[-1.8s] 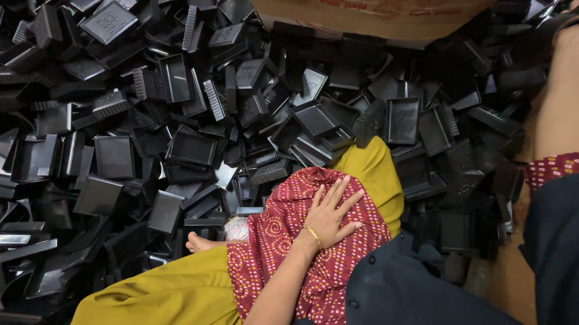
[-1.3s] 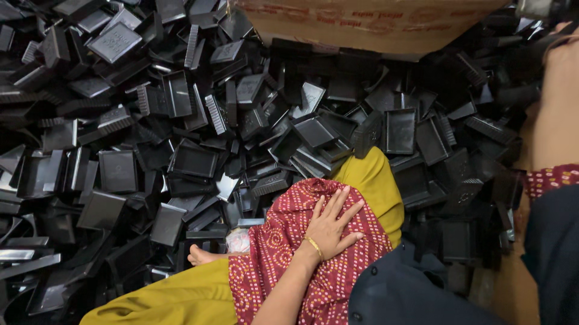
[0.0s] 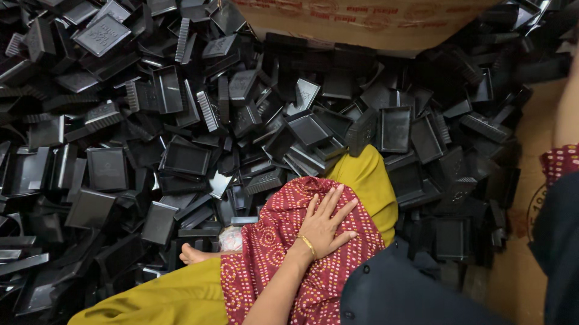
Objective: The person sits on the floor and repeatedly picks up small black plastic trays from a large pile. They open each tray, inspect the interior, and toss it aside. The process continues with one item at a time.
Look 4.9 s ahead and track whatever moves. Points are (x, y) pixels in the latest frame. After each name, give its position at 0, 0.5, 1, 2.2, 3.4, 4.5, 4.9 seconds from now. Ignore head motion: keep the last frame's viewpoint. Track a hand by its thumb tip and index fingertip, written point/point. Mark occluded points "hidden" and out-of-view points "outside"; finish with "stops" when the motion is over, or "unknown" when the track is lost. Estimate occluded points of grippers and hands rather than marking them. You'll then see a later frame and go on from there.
black ribbed plastic tray: hidden hidden hidden (253, 219) (238, 241) (282, 120) hidden
black plastic tray: hidden hidden hidden (283, 188) (245, 231) (283, 117) hidden
black ribbed plastic tray: hidden hidden hidden hidden (231, 288) (231, 288) (269, 220)
left hand: (355, 235)/(355, 200) (350, 258)/(350, 224) (330, 222)/(329, 198) (234, 224)/(235, 205) (203, 215)/(217, 192) (183, 210)/(181, 203) (195, 226)/(190, 219)

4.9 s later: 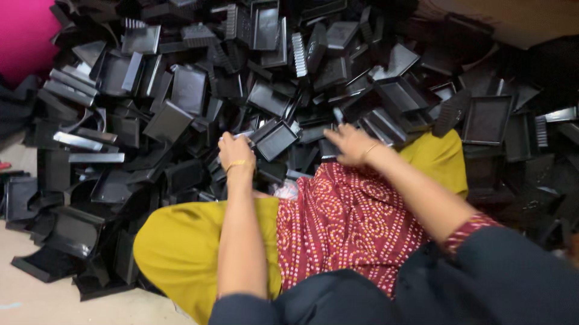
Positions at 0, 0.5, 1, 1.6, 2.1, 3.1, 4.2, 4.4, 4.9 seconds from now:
black plastic tray: hidden (268, 137) (289, 133) (290, 141) hidden hidden hidden hidden hidden
black ribbed plastic tray: (332, 148) (319, 125) (299, 130) (294, 132) hidden hidden hidden hidden hidden
black plastic tray: hidden hidden hidden (288, 113) (288, 137) (243, 162) (273, 172) (338, 33) hidden
black ribbed plastic tray: hidden hidden hidden hidden hidden (314, 132) (276, 163) (341, 26) hidden
left hand: (248, 146)/(245, 138) (235, 116)/(257, 98) (263, 109)/(286, 99) (258, 104)/(265, 114) (305, 140)/(298, 143) (202, 139)/(228, 129) (240, 134)/(246, 147) (250, 121)/(245, 123) (237, 151)/(234, 139)
right hand: (337, 156)/(326, 128) (317, 146)/(322, 106) (300, 147)/(303, 108) (302, 149)/(311, 138) (335, 112)/(326, 103) (316, 140)/(319, 129) (283, 179)/(287, 165) (354, 71)/(350, 70) (289, 177)/(277, 150)

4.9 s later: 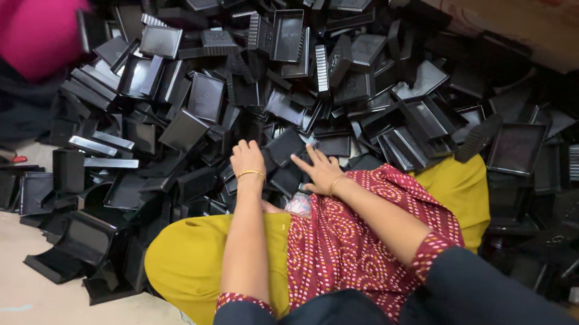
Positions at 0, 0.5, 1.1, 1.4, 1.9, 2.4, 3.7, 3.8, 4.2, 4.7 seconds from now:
black ribbed plastic tray: (265, 134) (266, 130) (277, 170) (291, 165) (297, 175) outside hidden hidden hidden hidden
black plastic tray: hidden hidden (333, 151) (316, 154) (304, 172) outside hidden hidden hidden hidden
black ribbed plastic tray: hidden hidden hidden hidden hidden hidden (313, 141) (315, 138) (314, 140) (331, 129)
black plastic tray: hidden hidden hidden hidden hidden hidden (303, 143) (305, 141) (308, 142) (292, 138)
left hand: (255, 153)/(253, 141) (261, 149)/(241, 114) (236, 143)/(266, 128) (261, 135)/(285, 126) (276, 136)/(293, 149) (343, 167)/(338, 151) (279, 121)/(293, 111) (282, 123)/(298, 109) (287, 122)/(303, 108) (269, 116)/(284, 103)
right hand: (307, 182)/(296, 155) (330, 166)/(319, 159) (343, 168)/(343, 150) (316, 165)/(317, 132) (305, 180)/(302, 185) outside/(489, 15) (314, 167)/(327, 128) (313, 164)/(328, 126) (319, 161)/(317, 129) (322, 152)/(341, 113)

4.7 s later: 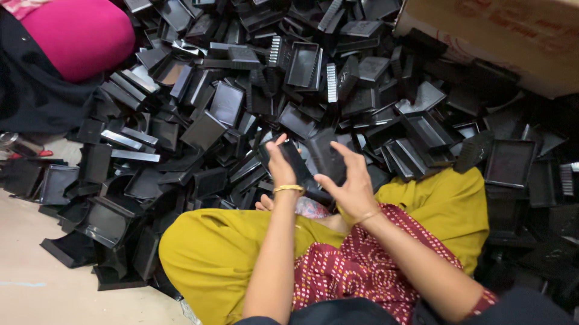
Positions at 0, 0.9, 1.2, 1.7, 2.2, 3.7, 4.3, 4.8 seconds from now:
black ribbed plastic tray: (326, 157) (309, 164) (311, 173) (338, 159) (341, 167) (352, 168) (473, 241) (487, 241)
black plastic tray: (291, 162) (305, 173) (308, 180) (335, 165) (345, 173) (344, 168) hidden hidden
black plastic tray: hidden hidden hidden hidden hidden hidden (368, 186) (432, 209)
left hand: (271, 142)/(286, 131) (286, 142)/(301, 141) (288, 143)/(282, 157) (331, 158)/(327, 143) (344, 174)/(337, 154) (341, 183)/(338, 146) (345, 169)/(348, 158) (412, 207)/(416, 183)
right hand: (317, 177)/(335, 143) (319, 178)/(311, 161) (316, 184)/(319, 168) (346, 174)/(350, 151) (351, 176)/(353, 158) (343, 195)/(351, 148) (452, 259)/(466, 214) (497, 274)/(462, 221)

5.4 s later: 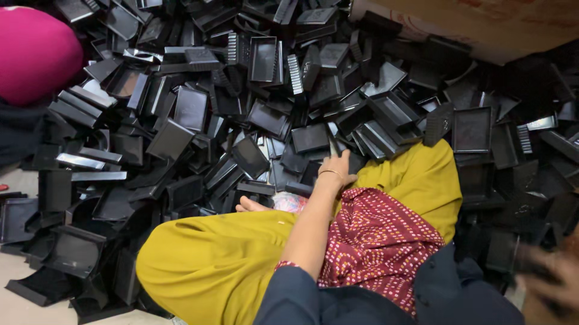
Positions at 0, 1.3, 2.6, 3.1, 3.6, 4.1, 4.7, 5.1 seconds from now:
black ribbed plastic tray: hidden hidden (334, 155) (331, 152) (313, 149) (401, 42) hidden hidden
black plastic tray: hidden hidden (311, 161) (317, 159) (312, 157) (399, 49) hidden hidden
black plastic tray: hidden hidden hidden hidden hidden hidden (305, 142) (291, 159)
black ribbed plastic tray: hidden hidden (383, 131) (383, 131) (383, 131) (383, 131) (356, 124) (308, 154)
left hand: (355, 178)/(347, 149) (278, 139)/(277, 151) (320, 162)/(299, 131) (319, 163)/(310, 131) (286, 137)/(290, 137) (300, 142)/(304, 140) (295, 142)/(291, 123) (266, 137)/(284, 124)
right hand: (503, 275)/(496, 229) (316, 182)/(317, 161) (336, 177)/(333, 142) (336, 177)/(334, 141) (331, 162)/(331, 141) (438, 68)/(429, 65) (357, 147)/(365, 129) (311, 176)/(313, 150)

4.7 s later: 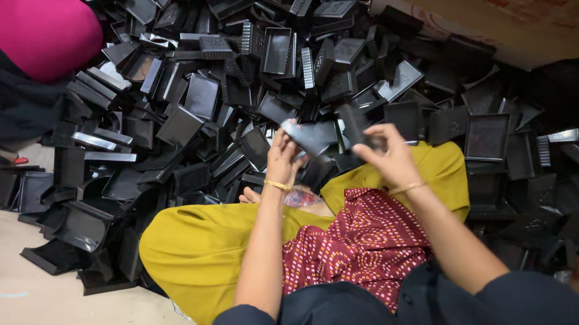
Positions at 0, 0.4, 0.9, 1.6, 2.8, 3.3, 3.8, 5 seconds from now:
black plastic tray: (306, 142) (290, 157) (298, 165) hidden hidden hidden hidden hidden
black ribbed plastic tray: (356, 128) (305, 156) (303, 160) hidden hidden hidden hidden hidden
black ribbed plastic tray: hidden hidden hidden hidden (297, 160) (297, 153) (305, 147) hidden
left hand: (295, 141)/(293, 121) (266, 134)/(287, 122) (278, 137)/(299, 137) (256, 136)/(228, 115) (294, 162)/(283, 159) (287, 153)/(292, 136) (298, 156)/(298, 133) (278, 159)/(268, 158)
right hand: (357, 152)/(367, 134) (306, 178)/(311, 151) (318, 170)/(311, 158) (472, 24)/(449, 22) (318, 165)/(334, 136) (312, 163)/(325, 139) (310, 166)/(324, 139) (354, 123)/(351, 121)

